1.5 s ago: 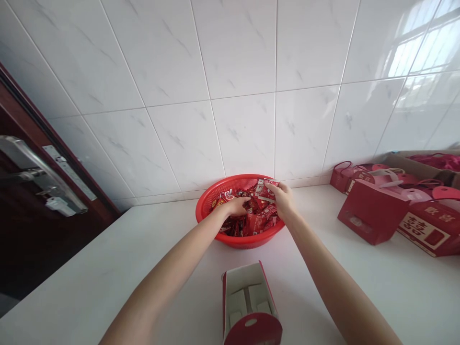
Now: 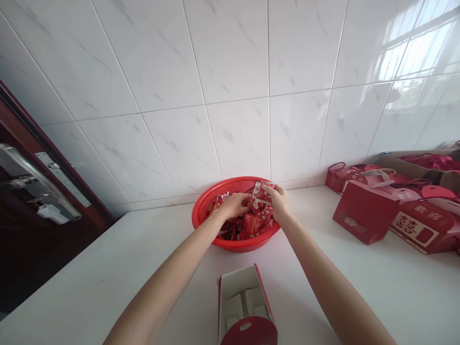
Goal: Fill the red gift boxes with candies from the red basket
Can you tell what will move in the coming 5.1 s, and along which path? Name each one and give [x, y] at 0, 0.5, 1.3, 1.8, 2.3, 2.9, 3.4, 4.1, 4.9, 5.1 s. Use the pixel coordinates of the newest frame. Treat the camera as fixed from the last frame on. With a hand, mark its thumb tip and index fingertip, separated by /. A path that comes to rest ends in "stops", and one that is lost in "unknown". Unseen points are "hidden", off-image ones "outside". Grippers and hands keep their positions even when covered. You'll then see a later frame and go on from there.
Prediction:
bunch of red candy packets: [262, 193] [265, 190] [265, 191] [267, 189] [267, 189] [266, 189] [262, 190] [269, 245] [264, 280] [266, 281]
small silver-wrapped candy: hidden hidden hidden [247, 191] [247, 188] [247, 193] [244, 193] [228, 260] hidden hidden
left hand: [248, 208]/[251, 206] [247, 193]/[249, 185] [250, 214]/[254, 209] [246, 193]/[248, 194] [247, 190]/[248, 191] [245, 194]/[244, 197] [241, 192]/[244, 191] [226, 268]/[231, 247] [234, 308]/[247, 279] [208, 307]/[231, 283]
right hand: [262, 185]/[264, 187] [262, 185]/[266, 186] [260, 188]/[266, 186] [264, 186]/[270, 184] [263, 186]/[269, 185] [262, 186]/[267, 185] [259, 184]/[263, 183] [267, 239]/[264, 221] [262, 281]/[264, 257] [261, 280]/[262, 262]

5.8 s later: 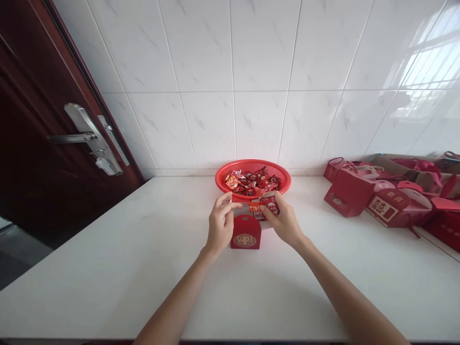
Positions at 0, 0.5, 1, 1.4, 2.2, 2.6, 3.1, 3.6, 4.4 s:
red gift box with gold emblem: [246, 228] [253, 227] [254, 227] [253, 229] [254, 229] [254, 228] [258, 229] stops
bunch of red candy packets: [264, 208] [254, 206] [258, 208] [257, 210] [255, 217] [253, 219] [257, 211] [254, 208] [254, 208]
left hand: [232, 207]/[243, 208] [244, 219]/[240, 203] [247, 224]/[243, 205] [248, 223]/[243, 205] [248, 223]/[243, 206] [248, 223]/[243, 206] [250, 225]/[246, 208] [246, 217]/[248, 221] [246, 218]/[250, 224]
right hand: [261, 207]/[263, 200] [255, 207]/[254, 204] [259, 206]/[257, 204] [256, 210]/[253, 209] [261, 214]/[249, 215] [260, 218]/[258, 224] [259, 213]/[251, 213] [257, 208]/[253, 206] [252, 210]/[249, 204]

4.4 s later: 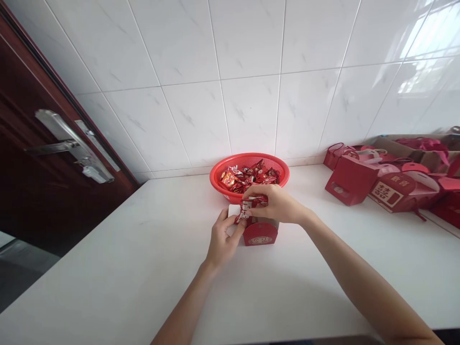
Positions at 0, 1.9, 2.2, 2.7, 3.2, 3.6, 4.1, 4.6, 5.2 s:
bunch of red candy packets: [252, 207] [259, 221] [258, 223] hidden hidden hidden hidden hidden hidden
left hand: [244, 219]/[249, 224] [249, 224]/[241, 203] [249, 225]/[242, 203] [251, 227]/[244, 202] [251, 227]/[244, 203] [250, 227]/[239, 201] [253, 228]/[253, 213] [256, 234]/[248, 205] [247, 221]/[240, 204]
right hand: [249, 210]/[246, 204] [263, 205]/[247, 208] [267, 208]/[253, 216] [257, 231]/[267, 242] [258, 234]/[267, 244] [256, 223]/[249, 219] [264, 210]/[249, 202] [263, 215]/[245, 205] [251, 212]/[245, 210]

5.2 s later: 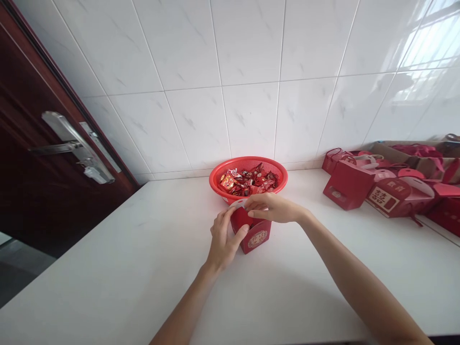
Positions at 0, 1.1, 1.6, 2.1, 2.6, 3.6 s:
red gift box with gold emblem: [252, 229] [251, 231] [250, 232] [252, 233] [248, 233] outside
left hand: [245, 224]/[238, 207] [246, 225]/[241, 215] [246, 226]/[242, 220] [253, 232]/[245, 223] [245, 223]/[246, 218] [262, 238]/[261, 250]
right hand: [249, 215]/[244, 213] [261, 224]/[256, 210] [256, 220]/[250, 219] [260, 237]/[250, 220] [243, 237]/[246, 224] [433, 212]/[452, 202]

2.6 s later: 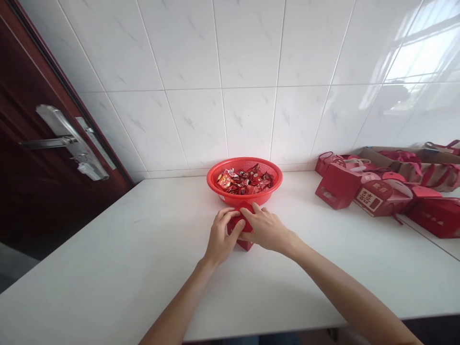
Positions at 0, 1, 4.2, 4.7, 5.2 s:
red gift box with gold emblem: [244, 230] [458, 214] hidden hidden hidden
red gift box with cord handle: hidden hidden hidden [222, 230] [246, 247]
left hand: [241, 220]/[242, 216] [257, 234]/[256, 246] unknown
right hand: [239, 234]/[242, 221] [411, 212]/[427, 203] unknown

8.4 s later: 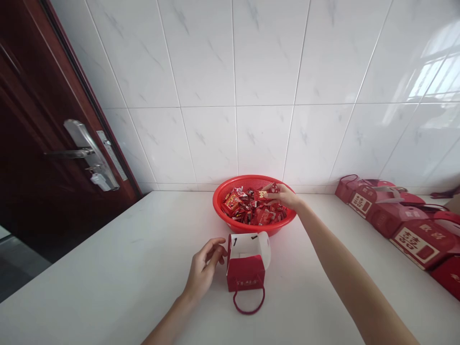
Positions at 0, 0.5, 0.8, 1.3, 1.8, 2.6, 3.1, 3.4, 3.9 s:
handful of red and gold candies: [265, 194] [259, 198] [255, 203] [277, 195] [281, 194] [285, 193] [283, 194] [276, 195] [277, 194]
left hand: [222, 246]/[225, 245] [215, 225]/[218, 225] [242, 211]/[244, 205] [249, 215]/[252, 212] [262, 216]/[262, 204] [266, 209]/[271, 208] [264, 191]/[266, 184] [261, 184]/[262, 180] [261, 191]/[266, 194]
right hand: [263, 196]/[263, 192] [259, 196]/[260, 193] [254, 204]/[256, 198] [274, 195]/[278, 196] unknown

